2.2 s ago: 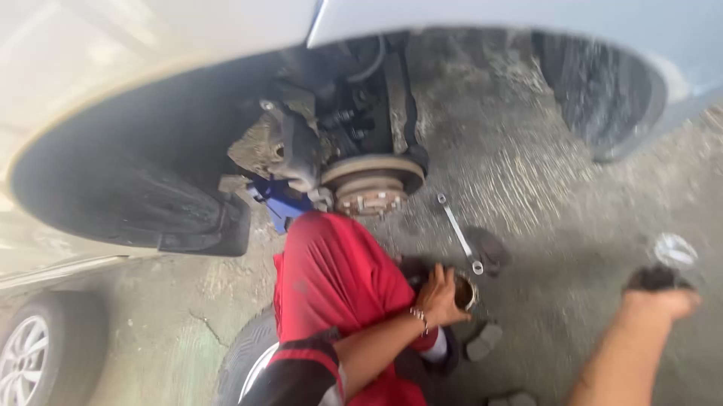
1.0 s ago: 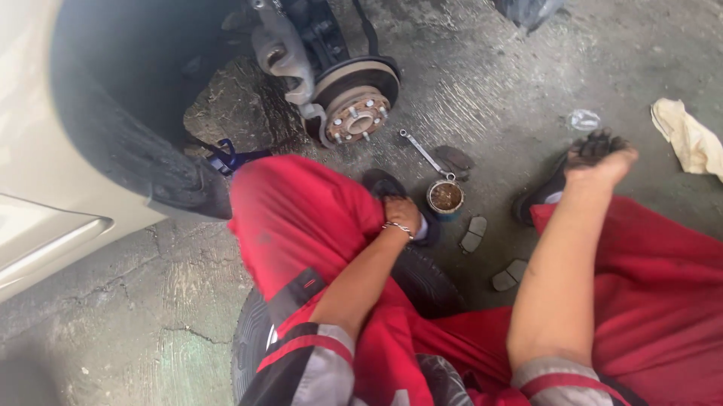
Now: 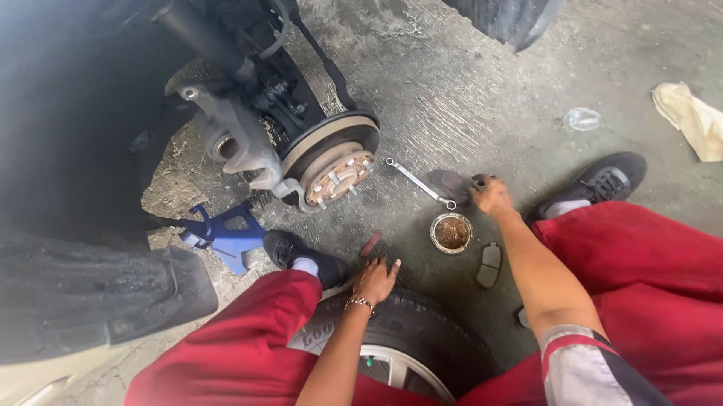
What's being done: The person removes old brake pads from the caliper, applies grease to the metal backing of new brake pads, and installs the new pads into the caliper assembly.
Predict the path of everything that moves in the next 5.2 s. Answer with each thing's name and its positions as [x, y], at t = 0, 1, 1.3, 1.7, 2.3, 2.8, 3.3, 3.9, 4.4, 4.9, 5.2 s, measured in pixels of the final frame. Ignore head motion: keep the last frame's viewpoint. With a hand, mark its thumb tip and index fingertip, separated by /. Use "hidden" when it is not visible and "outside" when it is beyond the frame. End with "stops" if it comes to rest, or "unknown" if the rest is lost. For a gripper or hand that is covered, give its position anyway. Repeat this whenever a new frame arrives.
worn brown brake pad: [479, 183] [478, 156] [478, 156] [478, 156] [478, 156] [478, 156] [478, 156] [478, 156] [477, 158] [495, 190] [492, 177]
new black-backed brake pad: [489, 264] [489, 264] [489, 264] [481, 246] [488, 225] [499, 223] [498, 233] [468, 219] [428, 216] [444, 194] [463, 171]
left hand: [395, 261]/[380, 260] [397, 257]/[386, 257] [395, 257]/[384, 254] [403, 254]/[392, 250] [405, 252]/[395, 249] [419, 257]/[408, 256] [493, 261]/[468, 273] [462, 212]/[467, 215] [436, 207]/[442, 230] [460, 193]/[458, 194] [475, 157]/[501, 176]
right hand: [470, 189]/[476, 178] [461, 188]/[468, 172] [463, 187]/[471, 179] [475, 230]/[502, 219] [486, 223]/[503, 210] [507, 208]/[489, 215] [498, 219]/[486, 227] [478, 215]/[474, 216] [492, 182]/[495, 167] [509, 184]/[508, 187] [516, 190]/[515, 184]

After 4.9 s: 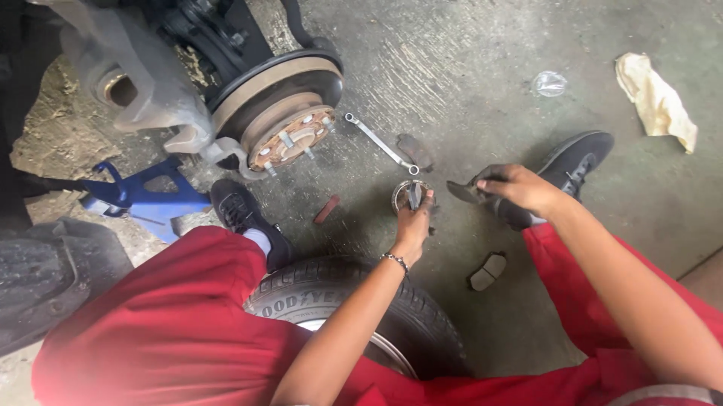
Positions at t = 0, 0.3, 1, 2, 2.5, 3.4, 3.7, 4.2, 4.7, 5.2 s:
worn brown brake pad: [469, 194] [487, 209] hidden hidden hidden hidden hidden hidden hidden [458, 205]
new black-backed brake pad: [415, 200] [449, 196] [411, 208] [399, 194] [401, 202] [418, 184] [423, 184] [422, 173] [443, 159] [369, 181]
left hand: [429, 193]/[426, 191] [456, 166]/[483, 188] [465, 208]/[485, 123] [493, 174]/[481, 177] [515, 190]/[480, 188] [510, 184]/[479, 193] [509, 186]/[483, 186] [503, 176]/[479, 181] [476, 161]/[439, 141] [367, 172]/[371, 162]
right hand: [482, 184]/[479, 186] [505, 213]/[501, 202] [504, 299]/[518, 278] [590, 263]/[567, 259] [516, 270]/[537, 231] [503, 281]/[533, 278] [503, 278]/[536, 273] [503, 267]/[530, 263] [480, 185]/[480, 180] [473, 203]/[476, 203]

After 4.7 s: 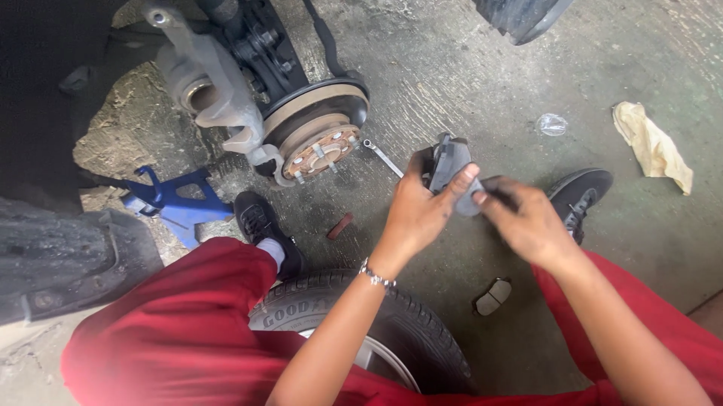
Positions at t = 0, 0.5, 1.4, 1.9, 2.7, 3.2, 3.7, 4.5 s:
worn brown brake pad: [473, 196] [456, 219] [435, 233] stops
new black-backed brake pad: [447, 166] [387, 191] [268, 197] [246, 197] [247, 201] [265, 181] [274, 168] [282, 159]
new black-backed brake pad: [491, 297] [491, 297] [464, 302] [287, 300] [125, 228] [97, 240] [108, 248] [91, 235]
left hand: [475, 173]/[445, 158] [380, 184]/[384, 177] [258, 200]/[247, 193] [228, 199]/[219, 191] [225, 203]/[220, 194] [244, 182]/[239, 171] [265, 175]/[251, 166] [273, 171]/[260, 160]
right hand: [478, 198]/[479, 195] [473, 227]/[477, 227] [492, 270]/[535, 254] [473, 224]/[489, 223] [254, 159]/[281, 183] [302, 152]/[319, 177] [318, 168]/[333, 189] [311, 175]/[319, 185]

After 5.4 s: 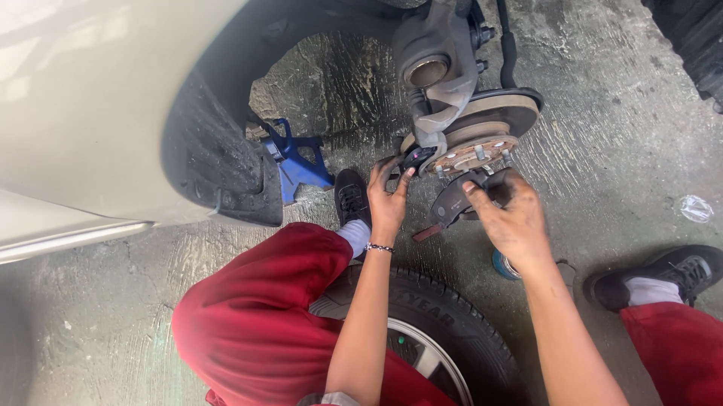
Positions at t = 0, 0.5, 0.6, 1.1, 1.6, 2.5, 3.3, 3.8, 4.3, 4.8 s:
worn brown brake pad: [543, 216] [543, 216] [543, 216] [543, 216] [543, 216] [543, 216] hidden hidden [528, 198] [541, 209]
new black-backed brake pad: [418, 159] [416, 161] [418, 161] [418, 161] [418, 161] [423, 155] [538, 184] [523, 232] [462, 235] [471, 227]
new black-backed brake pad: [456, 198] [443, 198] [441, 197] [399, 179] [389, 131] [393, 141] [408, 230] [422, 239] [436, 249] [436, 249]
left hand: [413, 171]/[401, 158] [410, 175]/[393, 159] [390, 176]/[380, 167] [398, 189]/[386, 177] [386, 142]/[381, 131] [389, 152]/[384, 140] [405, 226]/[398, 222] [482, 201]/[487, 208] [465, 209]/[482, 221] [468, 200]/[492, 212]
right hand: [469, 189]/[479, 190] [460, 184]/[457, 173] [460, 186]/[457, 174] [435, 183]/[418, 193] [464, 206]/[454, 205] [426, 171]/[416, 146] [562, 189]/[576, 170] [541, 204]/[543, 205] [518, 208]/[533, 205] [524, 220]/[548, 217]

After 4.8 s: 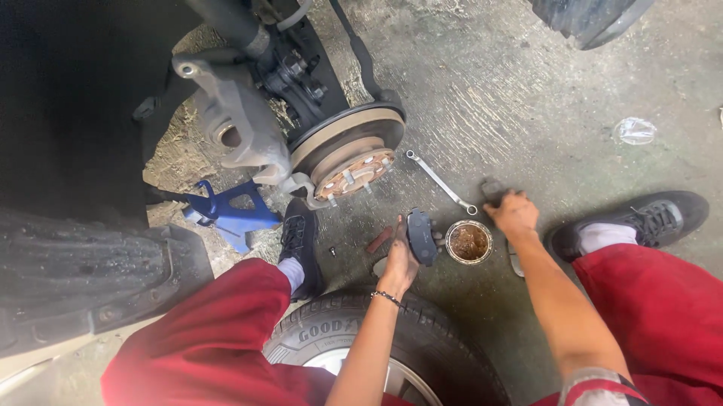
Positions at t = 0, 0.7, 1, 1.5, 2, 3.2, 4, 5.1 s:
worn brown brake pad: [495, 193] [402, 217] [322, 240] [292, 225] [292, 221] [333, 211] [335, 217] [354, 205]
new black-backed brake pad: [421, 237] [349, 243] [298, 243] [291, 237] [296, 233] [301, 209] [323, 205] [318, 209]
left hand: [399, 218]/[429, 221] [316, 241]/[345, 232] [260, 252]/[288, 233] [254, 242]/[285, 226] [258, 236]/[284, 219] [287, 211]/[292, 201] [312, 221]/[319, 211] [315, 232]/[306, 207]
right hand: [484, 207]/[511, 195] [396, 239]/[408, 204] [318, 266]/[333, 229] [286, 250]/[299, 220] [286, 244]/[297, 215] [323, 235]/[339, 208] [327, 238]/[343, 210] [376, 200]/[358, 201]

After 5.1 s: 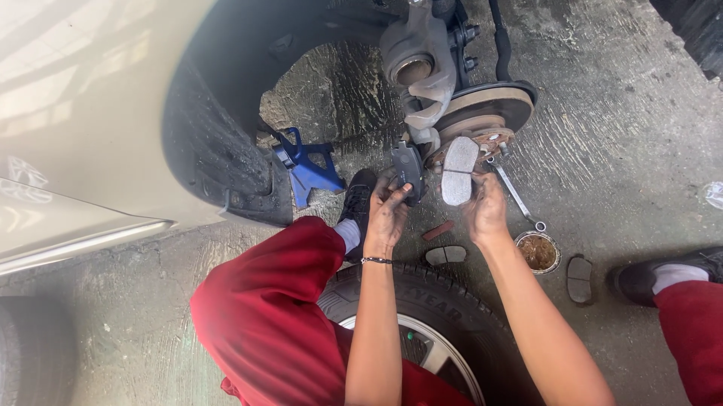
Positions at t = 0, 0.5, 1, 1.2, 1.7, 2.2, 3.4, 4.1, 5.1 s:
worn brown brake pad: [459, 170] [458, 168] [459, 172] [451, 180] [451, 181] [457, 186] stops
new black-backed brake pad: [408, 173] [389, 174] [392, 172] [391, 172] [384, 169] [389, 162] [411, 158] [400, 159] [410, 155]
left hand: [406, 188]/[399, 167] [381, 177]/[387, 170] [386, 176]/[389, 169] [386, 176]/[387, 170] [380, 173]/[380, 168] [393, 166]/[384, 158] [409, 171]/[398, 159] [404, 167]/[393, 156] [410, 162]/[393, 152]
right hand: [489, 167]/[462, 169] [478, 173]/[459, 160] [450, 177]/[471, 158] [449, 184]/[459, 169] [459, 179]/[464, 167] [467, 181]/[471, 168] [460, 186]/[462, 173] stops

